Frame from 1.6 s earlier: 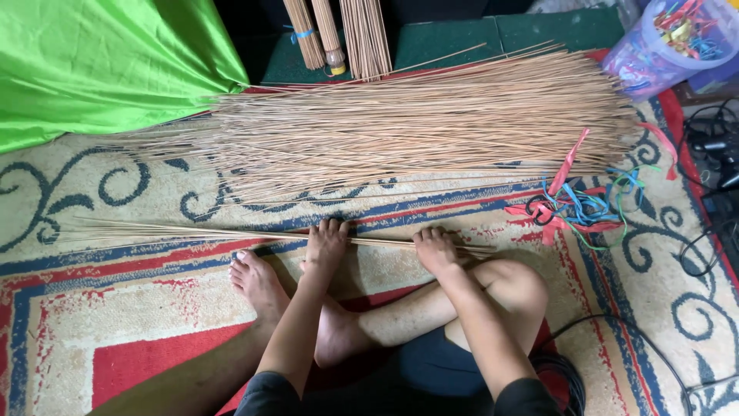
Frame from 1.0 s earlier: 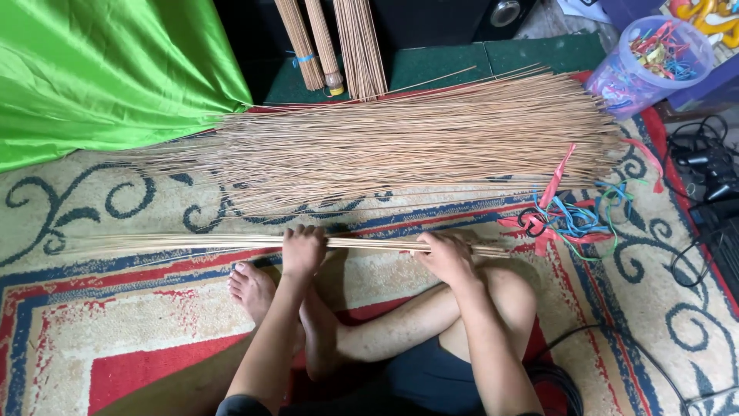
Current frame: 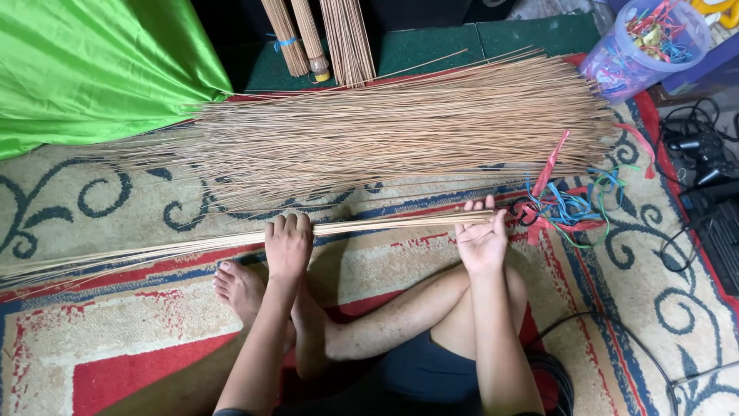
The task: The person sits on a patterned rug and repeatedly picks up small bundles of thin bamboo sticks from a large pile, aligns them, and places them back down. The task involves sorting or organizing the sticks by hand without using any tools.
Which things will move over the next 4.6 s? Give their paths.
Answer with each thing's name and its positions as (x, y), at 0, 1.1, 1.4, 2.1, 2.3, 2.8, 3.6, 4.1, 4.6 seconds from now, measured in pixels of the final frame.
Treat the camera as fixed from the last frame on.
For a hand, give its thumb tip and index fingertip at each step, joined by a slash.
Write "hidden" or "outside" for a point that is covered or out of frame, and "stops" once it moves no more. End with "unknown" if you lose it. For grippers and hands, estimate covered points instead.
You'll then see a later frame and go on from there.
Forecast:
small bundle of thin bamboo sticks: (260, 237) (269, 245) (262, 231) (235, 233) (224, 232) (230, 230) (243, 240) (246, 239) (255, 245)
left hand: (307, 220)/(302, 230) (319, 247)/(304, 246) (290, 234)/(284, 233) (285, 230)/(277, 231) (265, 228)/(256, 229) (291, 231)/(278, 230) (309, 231)/(298, 235) (309, 233)/(302, 235) (319, 234)/(314, 232)
right hand: (506, 209)/(491, 197) (470, 204)/(463, 200) (530, 208)/(515, 193) (443, 211)/(431, 223) (409, 235)/(412, 257) (402, 244)/(420, 250) (457, 201)/(439, 195) (460, 199)/(447, 193) (497, 201)/(455, 191)

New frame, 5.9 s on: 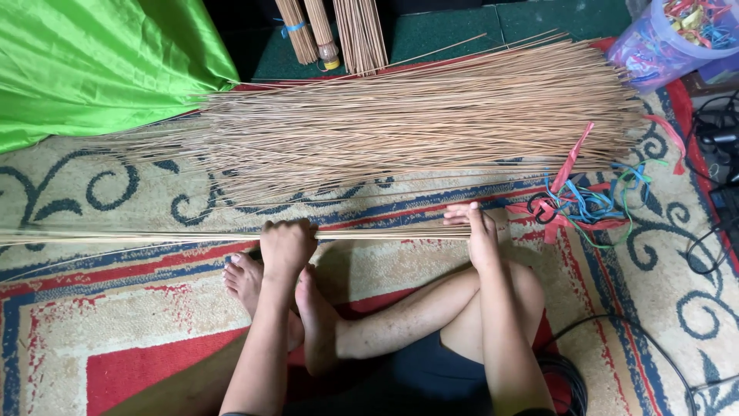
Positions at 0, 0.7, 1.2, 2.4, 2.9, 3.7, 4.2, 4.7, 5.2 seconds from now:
small bundle of thin bamboo sticks: (248, 237) (257, 238) (267, 231) (271, 235) (263, 236) stops
single thin bamboo stick: hidden hidden hidden (307, 227) (305, 227) (310, 224) (347, 224) (340, 223) (360, 213)
left hand: (309, 236)/(306, 236) (339, 239)/(331, 235) (348, 235)/(343, 232) (353, 228)/(347, 228) (345, 231)/(336, 232) (331, 225)/(324, 228) (331, 229)/(321, 230) (345, 227)/(338, 231) (306, 222)/(298, 226)
right hand: (476, 202)/(450, 208) (423, 230)/(433, 225) (427, 237)/(426, 230) (400, 232)/(387, 225) (408, 232)/(406, 227) (439, 222)/(439, 221) (418, 230)/(419, 227) (418, 219)/(425, 223) (443, 221)/(453, 222)

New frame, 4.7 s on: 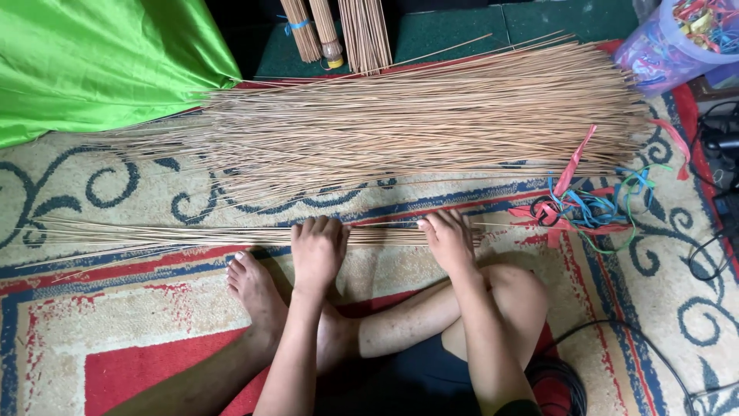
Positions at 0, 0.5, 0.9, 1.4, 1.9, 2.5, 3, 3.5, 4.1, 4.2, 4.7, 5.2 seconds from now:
single thin bamboo stick: (341, 224) (361, 215) (350, 226) hidden hidden hidden hidden hidden hidden hidden hidden hidden
left hand: (346, 229)/(338, 233) (306, 223)/(298, 227) (349, 233)/(345, 235) (337, 235)/(327, 232) (353, 233)/(344, 236) (336, 230)/(329, 233) (309, 229)/(302, 229) (319, 227)/(315, 228) (336, 248)/(322, 233) (335, 247)/(320, 234) (331, 244)/(320, 235) (322, 234)/(319, 235)
right hand: (419, 222)/(427, 225) (444, 224)/(454, 225) (426, 228)/(431, 227) (417, 231)/(425, 233) (406, 232)/(414, 234) (426, 223)/(427, 225) (426, 226)/(429, 225) (418, 228)/(416, 227) (404, 253)/(410, 236) (403, 253)/(409, 239) (403, 256)/(410, 249) (412, 243)/(414, 236)

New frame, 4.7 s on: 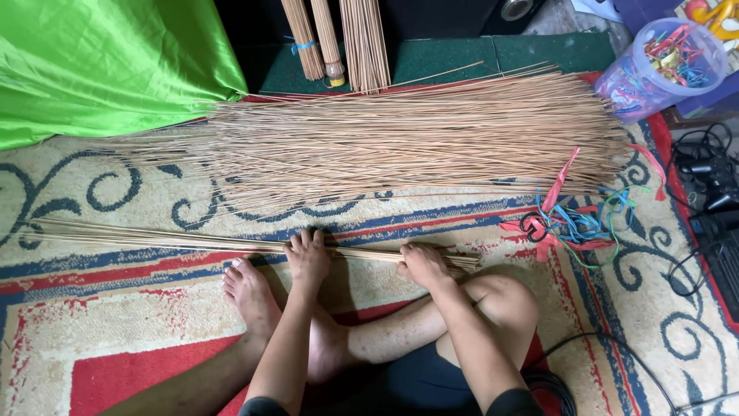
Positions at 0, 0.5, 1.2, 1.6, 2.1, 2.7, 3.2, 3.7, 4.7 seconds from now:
small bundle of thin bamboo sticks: (263, 246) (268, 244) (248, 246) (238, 244) (236, 232) (229, 231) (230, 237) (229, 235) (242, 237)
left hand: (329, 253)/(319, 244) (321, 243)/(318, 244) (322, 240)/(312, 245) (313, 236)/(304, 243) (294, 237)/(293, 243) (272, 227)/(267, 229) (291, 244)/(287, 241) (289, 237)/(284, 233) (308, 229)/(301, 236)
right hand: (399, 266)/(406, 260) (409, 251)/(411, 244) (464, 230)/(454, 229) (426, 253)/(436, 281) (456, 223)/(447, 236) (414, 242)/(419, 259) (455, 218)/(436, 214) (426, 232)/(439, 254) (448, 224)/(442, 230)

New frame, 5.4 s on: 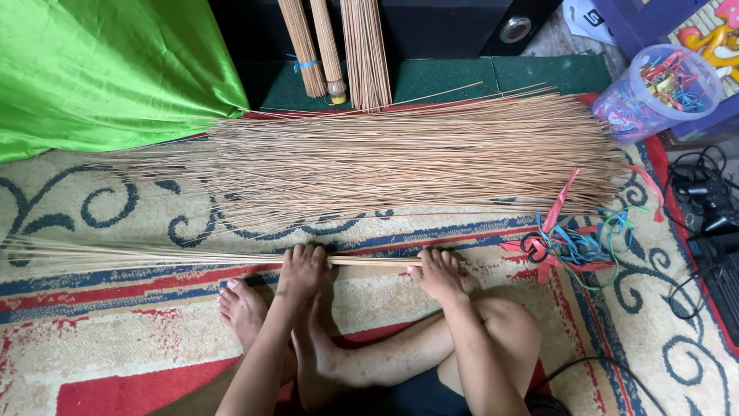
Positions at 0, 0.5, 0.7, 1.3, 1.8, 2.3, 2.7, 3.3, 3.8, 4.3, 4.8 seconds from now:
single thin bamboo stick: hidden hidden hidden (310, 226) (307, 235) (293, 237) (293, 239) (293, 242) (294, 244) (291, 245) (321, 235)
left hand: (327, 269)/(320, 262) (335, 254)/(327, 236) (332, 238)/(331, 227) (307, 232)/(312, 228) (309, 240)/(306, 245) (298, 243)/(288, 244) (332, 256)/(323, 255) (339, 261)/(329, 257) (325, 250)/(316, 249) (321, 251)/(316, 251) (309, 245)/(304, 244)
right hand: (410, 269)/(422, 260) (411, 280)/(420, 260) (411, 280)/(417, 256) (443, 243)/(440, 232) (431, 248)/(433, 248) (422, 256)/(425, 254) (408, 264)/(409, 260) (408, 266)/(408, 267) (420, 257)/(423, 257) (410, 259)/(414, 259) (440, 249)/(439, 247)

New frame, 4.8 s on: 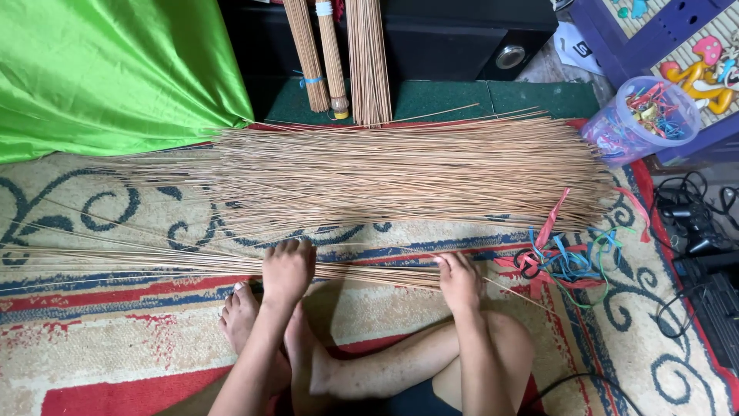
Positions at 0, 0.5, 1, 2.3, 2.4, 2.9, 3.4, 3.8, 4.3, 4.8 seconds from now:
single thin bamboo stick: (323, 244) (319, 252) (300, 252) (302, 254) (301, 259) hidden hidden hidden hidden hidden
left hand: (311, 253)/(306, 252) (312, 257)/(305, 257) (308, 255)/(300, 255) (321, 260)/(313, 260) (328, 265)/(321, 265) (340, 274)/(333, 273) (339, 273)/(333, 272) (326, 265)/(321, 266) (323, 269)/(316, 267) (311, 266)/(306, 267)
right hand: (439, 260)/(438, 259) (428, 268)/(426, 265) (411, 272)/(409, 268) (426, 275)/(429, 278) (414, 276)/(415, 275) (394, 280)/(399, 282) (404, 275)/(406, 278) (406, 274)/(412, 280) (409, 274)/(413, 277) (415, 270)/(415, 270)

